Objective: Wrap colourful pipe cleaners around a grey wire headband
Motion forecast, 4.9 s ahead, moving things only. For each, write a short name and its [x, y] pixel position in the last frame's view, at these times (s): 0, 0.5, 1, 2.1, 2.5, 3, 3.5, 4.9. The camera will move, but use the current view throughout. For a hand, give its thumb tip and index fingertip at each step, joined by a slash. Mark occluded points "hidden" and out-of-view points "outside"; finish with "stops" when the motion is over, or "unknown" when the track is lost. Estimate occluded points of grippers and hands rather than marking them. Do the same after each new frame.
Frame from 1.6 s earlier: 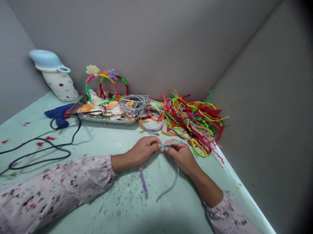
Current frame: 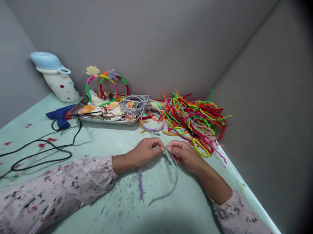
mint green pipe cleaner: [169, 157] [168, 163] [162, 168] [166, 162] [164, 151] [164, 150] [163, 149] [165, 147]
right hand: [168, 149]/[168, 152] [166, 151]/[167, 154] [165, 154]/[167, 156] [168, 154]/[166, 155] [169, 152]/[167, 152] [169, 151]/[168, 151] [168, 147]/[166, 147] [166, 148]/[164, 147]

